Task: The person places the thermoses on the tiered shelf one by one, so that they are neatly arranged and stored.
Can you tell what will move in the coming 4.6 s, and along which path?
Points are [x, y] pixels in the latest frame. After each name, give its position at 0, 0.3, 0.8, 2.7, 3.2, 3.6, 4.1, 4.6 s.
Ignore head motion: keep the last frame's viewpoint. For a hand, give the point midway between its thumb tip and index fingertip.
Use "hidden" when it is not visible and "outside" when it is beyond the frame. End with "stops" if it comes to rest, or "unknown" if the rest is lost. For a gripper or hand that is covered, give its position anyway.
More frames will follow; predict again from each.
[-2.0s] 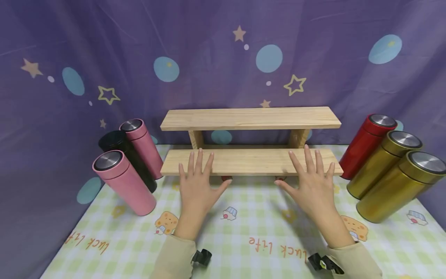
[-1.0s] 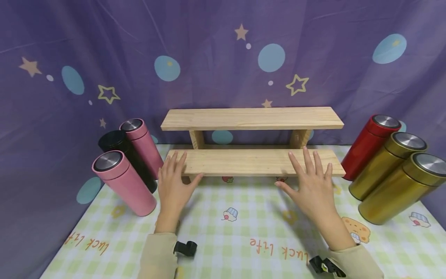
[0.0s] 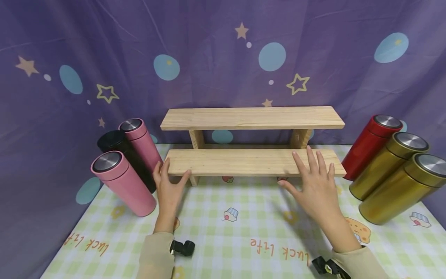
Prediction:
gold thermos: [402, 189] [402, 189] [402, 189] [402, 189] [402, 189] [399, 187] [394, 189] [390, 179]
right hand: [281, 167] [282, 165] [291, 167] [418, 197] [403, 188] [400, 187] [395, 188] [389, 180]

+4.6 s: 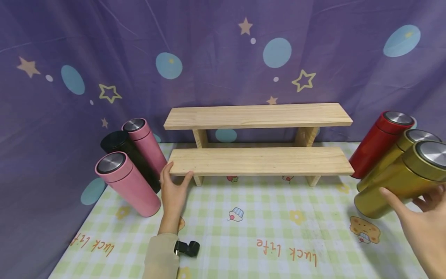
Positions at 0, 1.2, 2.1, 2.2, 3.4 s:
gold thermos: [403, 179] [358, 144] [336, 103] [332, 97] [315, 73]
right hand: [400, 179] [351, 145] [330, 100] [325, 94] [310, 64]

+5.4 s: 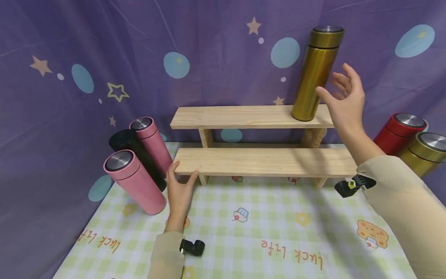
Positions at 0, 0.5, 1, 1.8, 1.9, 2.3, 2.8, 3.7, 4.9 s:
gold thermos: [417, 157] [417, 157] [417, 157] [417, 157] [417, 157] [417, 157] [417, 157] [417, 157] [405, 167]
right hand: [326, 75] [346, 94] [362, 127] [381, 165] [384, 169] [397, 183] [412, 188] [419, 187] [401, 171]

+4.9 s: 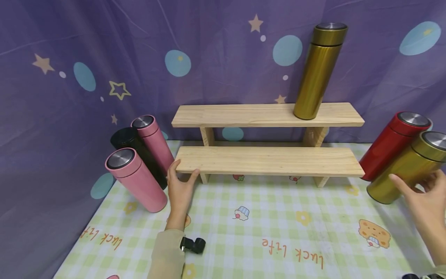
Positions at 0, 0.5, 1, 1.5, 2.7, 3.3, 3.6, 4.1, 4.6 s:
gold thermos: [408, 167] [407, 166] [407, 166] [410, 168] [410, 170] [405, 167] [399, 163] [386, 154] [362, 146]
right hand: [404, 170] [403, 171] [402, 170] [405, 171] [406, 174] [399, 170] [391, 170] [374, 162] [349, 153]

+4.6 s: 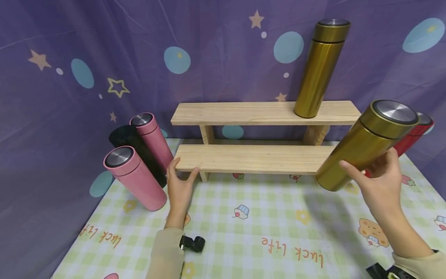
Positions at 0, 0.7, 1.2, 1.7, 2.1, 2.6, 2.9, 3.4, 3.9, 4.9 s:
gold thermos: [365, 145] [335, 137] [321, 129] [309, 117] [303, 104] [294, 96] [289, 90] [282, 77] [275, 69] [268, 70]
right hand: [350, 152] [322, 143] [309, 134] [298, 120] [292, 107] [282, 98] [278, 92] [273, 80] [265, 72] [260, 69]

